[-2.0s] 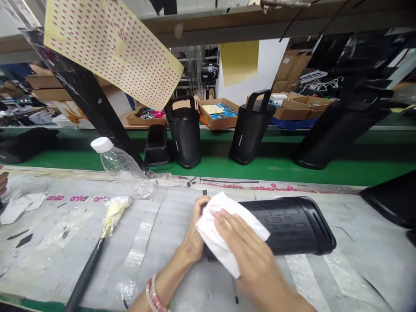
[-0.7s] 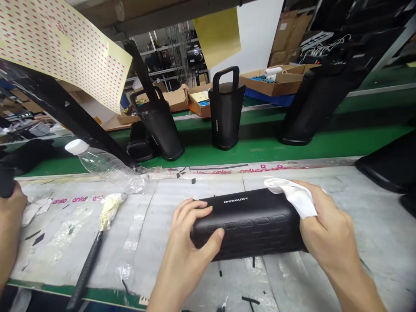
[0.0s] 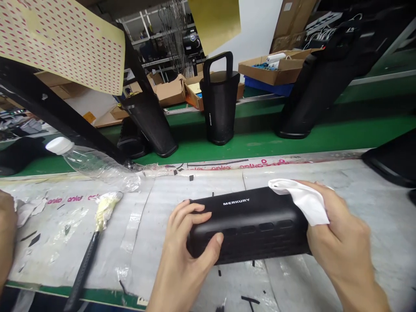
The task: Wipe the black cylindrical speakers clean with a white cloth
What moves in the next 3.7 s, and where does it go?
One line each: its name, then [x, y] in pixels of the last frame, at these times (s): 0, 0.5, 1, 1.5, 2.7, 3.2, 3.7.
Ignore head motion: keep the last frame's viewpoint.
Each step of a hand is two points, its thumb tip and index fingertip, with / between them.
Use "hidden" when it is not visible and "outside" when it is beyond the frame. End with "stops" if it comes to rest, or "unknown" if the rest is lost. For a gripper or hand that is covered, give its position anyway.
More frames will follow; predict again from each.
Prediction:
white cloth: [306, 200] [306, 199] [305, 198] [296, 190] [273, 216] [247, 251] [357, 218]
black cylindrical speaker: [250, 226] [251, 225] [251, 225] [243, 225] [241, 220] [245, 226] [245, 239]
left hand: [215, 231]/[212, 219] [214, 232]/[211, 219] [216, 231]/[212, 217] [174, 222]/[180, 198] [175, 207]/[184, 191] [176, 221]/[181, 199] [157, 249]/[167, 204]
right hand: [313, 208]/[292, 185] [315, 211]/[292, 185] [313, 214]/[292, 185] [307, 203]/[286, 177] [263, 235]/[253, 206] [269, 285]/[247, 255] [337, 211]/[318, 198]

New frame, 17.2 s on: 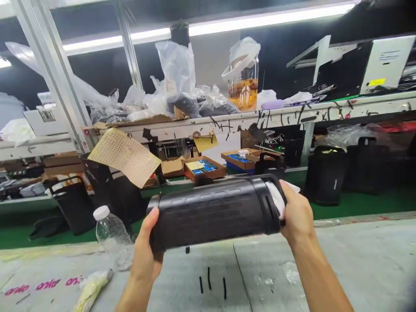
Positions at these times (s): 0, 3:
white cloth: [280, 198] [207, 252]
black cylindrical speaker: [214, 212] [226, 258]
left hand: [154, 210]/[155, 202] [183, 246]/[190, 246]
right hand: [273, 176]/[271, 184] [197, 280]/[190, 249]

